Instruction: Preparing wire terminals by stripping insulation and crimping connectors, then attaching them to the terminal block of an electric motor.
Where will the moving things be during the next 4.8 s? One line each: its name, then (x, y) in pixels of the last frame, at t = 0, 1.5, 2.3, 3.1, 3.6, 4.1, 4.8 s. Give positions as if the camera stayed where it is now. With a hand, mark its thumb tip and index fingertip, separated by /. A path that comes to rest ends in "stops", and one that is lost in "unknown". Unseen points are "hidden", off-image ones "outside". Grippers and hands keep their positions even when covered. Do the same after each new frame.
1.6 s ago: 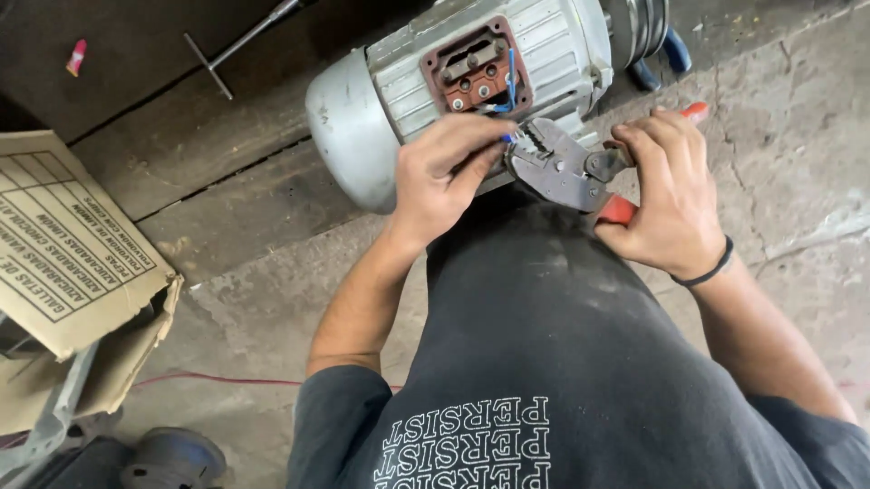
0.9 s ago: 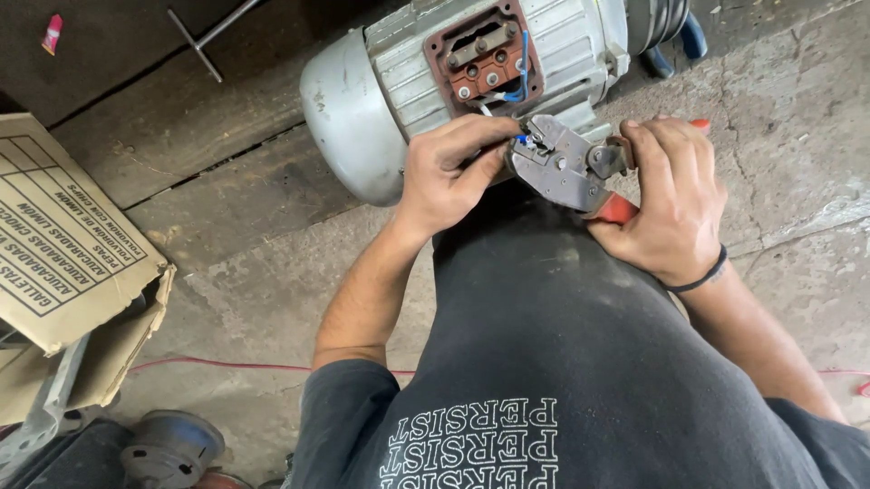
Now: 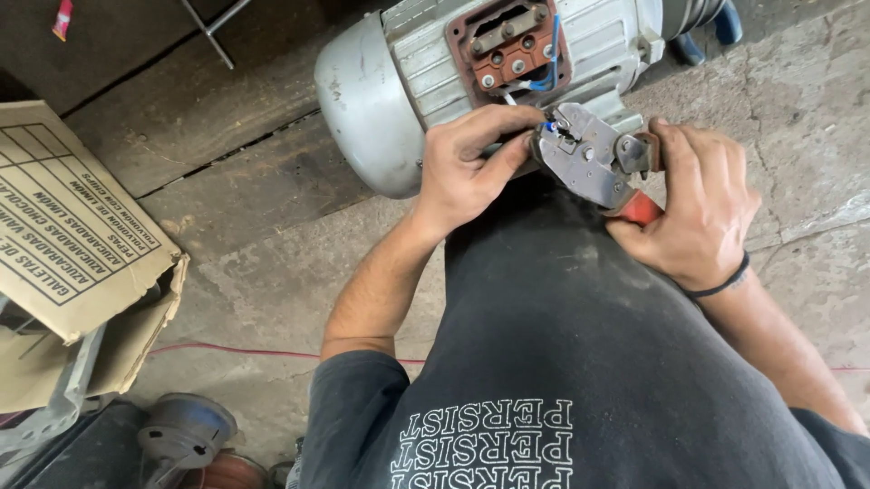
red-handled crimping pliers: (623, 160) (620, 170) (617, 166) outside outside stops
blue wire with ring terminal: (551, 126) (534, 144) (518, 157) (537, 116) (548, 108) (528, 98) (522, 94)
left hand: (532, 133)/(540, 119) (551, 190)/(556, 111) (535, 196)/(540, 115) (529, 116)/(530, 107) (532, 119)/(540, 95) (542, 102)/(522, 81) (522, 106)/(515, 104)
right hand: (618, 203)/(665, 127) (647, 157)/(670, 143) (656, 136)/(674, 157) outside outside (550, 111)/(532, 70) (505, 67)/(523, 38)

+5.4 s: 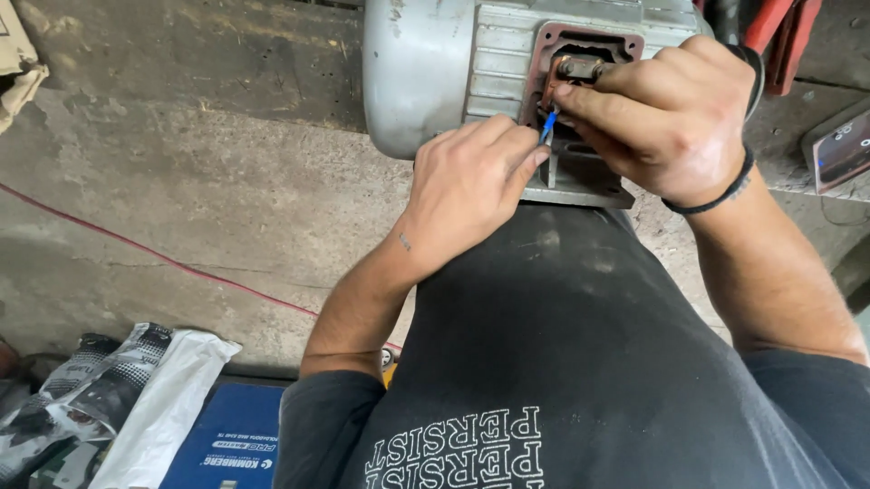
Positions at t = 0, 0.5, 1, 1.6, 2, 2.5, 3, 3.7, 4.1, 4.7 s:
blue wire with ring terminal: (548, 125) (551, 119) (551, 115) (593, 103) (625, 114) (596, 120) (572, 121) (647, 175) (606, 173) (614, 132)
left hand: (542, 151)/(526, 150) (548, 146)/(546, 128) (557, 135)/(544, 122) (555, 124)/(544, 100) (551, 118)/(542, 94) (519, 116)/(505, 95) (507, 112)/(485, 111) (557, 190)/(547, 184) (528, 172)/(517, 166) (775, 230)/(763, 213)
right hand: (565, 109)/(561, 86) (556, 107)/(554, 83) (558, 106)/(563, 88) (777, 164)/(771, 163) (839, 199)/(841, 197) (855, 141)/(863, 124) (823, 137)/(844, 136) (823, 144)/(841, 136) stops

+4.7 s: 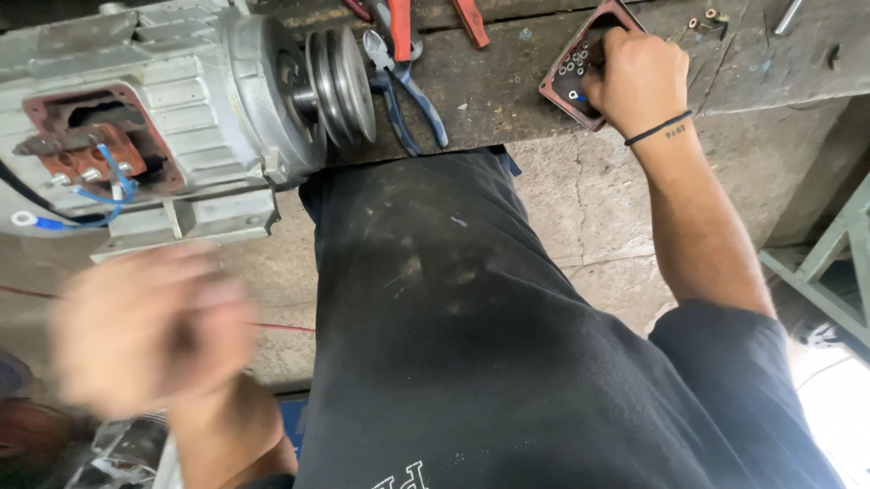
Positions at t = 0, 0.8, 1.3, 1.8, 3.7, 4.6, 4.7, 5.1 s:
terminal box cover holding small hardware: (587, 65) (594, 86) (594, 88) (593, 90) hidden (556, 88) stops
left hand: (229, 272)/(219, 256) (577, 61)/(583, 64) unknown
right hand: (595, 76)/(613, 55) (603, 57)/(611, 43) unknown

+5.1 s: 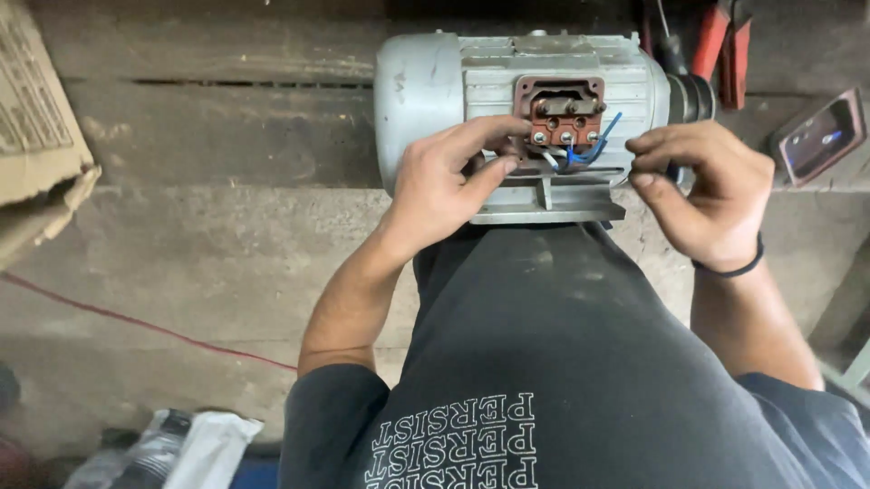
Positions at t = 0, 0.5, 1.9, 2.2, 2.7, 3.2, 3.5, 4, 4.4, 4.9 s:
blue wire with ring terminal: (571, 155) (571, 155) (534, 155) (535, 151) (544, 142) (547, 137) (541, 136) (538, 138) (542, 140) (573, 139)
left hand: (511, 159)/(523, 134) (525, 133)/(540, 125) (509, 145)/(553, 134) (505, 136)/(545, 127) (509, 133)/(539, 122) (525, 129)/(537, 124) (526, 132)/(534, 131) (525, 137)/(536, 125) (527, 136)/(536, 126) (542, 126)/(540, 124)
right hand: (637, 168)/(643, 166) (587, 204)/(586, 185) (526, 185)/(533, 181) (534, 187)/(539, 182) (543, 187)/(531, 163) (539, 179)/(530, 159) (532, 184)/(522, 157) stops

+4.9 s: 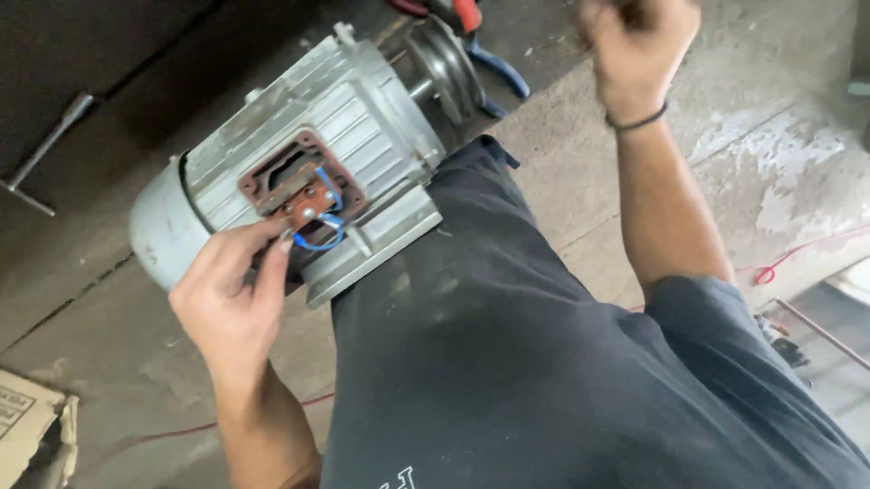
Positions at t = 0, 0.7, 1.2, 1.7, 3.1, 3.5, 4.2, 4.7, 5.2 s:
blue wire with ring terminal: (300, 240) (305, 248) (299, 247) (291, 243) (287, 246) (290, 248) (289, 236) (260, 262) (254, 272)
left hand: (279, 233)/(282, 227) (299, 240)/(279, 237) (288, 247)/(271, 246) (290, 249)/(272, 243) (293, 245)/(274, 237) (292, 248)/(277, 241) (293, 241)/(271, 238) (262, 255)/(244, 273) (267, 256)/(247, 263)

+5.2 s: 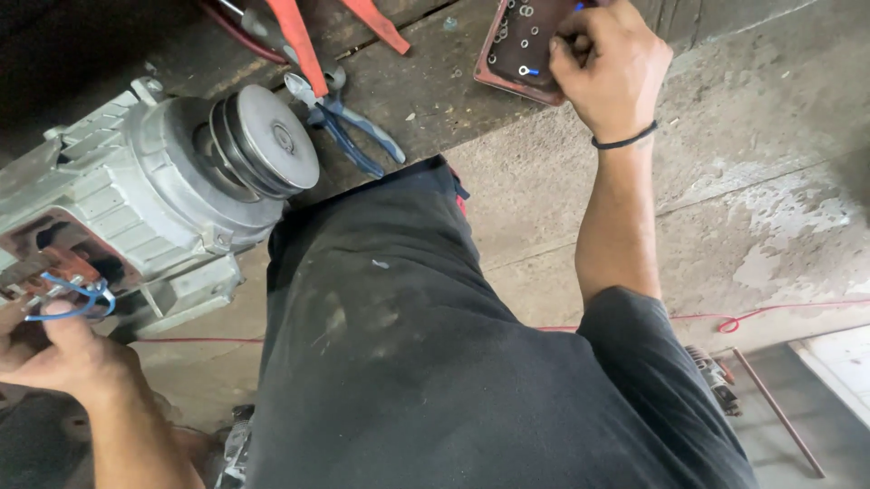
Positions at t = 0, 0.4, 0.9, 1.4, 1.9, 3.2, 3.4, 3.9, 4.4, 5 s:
blue wire with ring terminal: (38, 316) (39, 317) (47, 314) (59, 309) (89, 297) (7, 327) stops
left hand: (56, 302)/(37, 304) (67, 294)/(53, 276) (72, 290)/(55, 270) (80, 288)/(90, 273) (79, 295)/(67, 301) (8, 341)/(33, 331) (19, 340)/(42, 327) (16, 351)/(45, 330) (12, 351)/(45, 333) (7, 339)/(37, 326)
right hand: (558, 44)/(567, 33) (528, 35)/(541, 23) (539, 46)/(542, 27) (553, 38)/(570, 34) (558, 31)/(581, 15) (44, 269)/(40, 262) (35, 288)/(30, 271) (25, 300)/(16, 283) (38, 275)/(45, 264) (52, 304)/(58, 263)

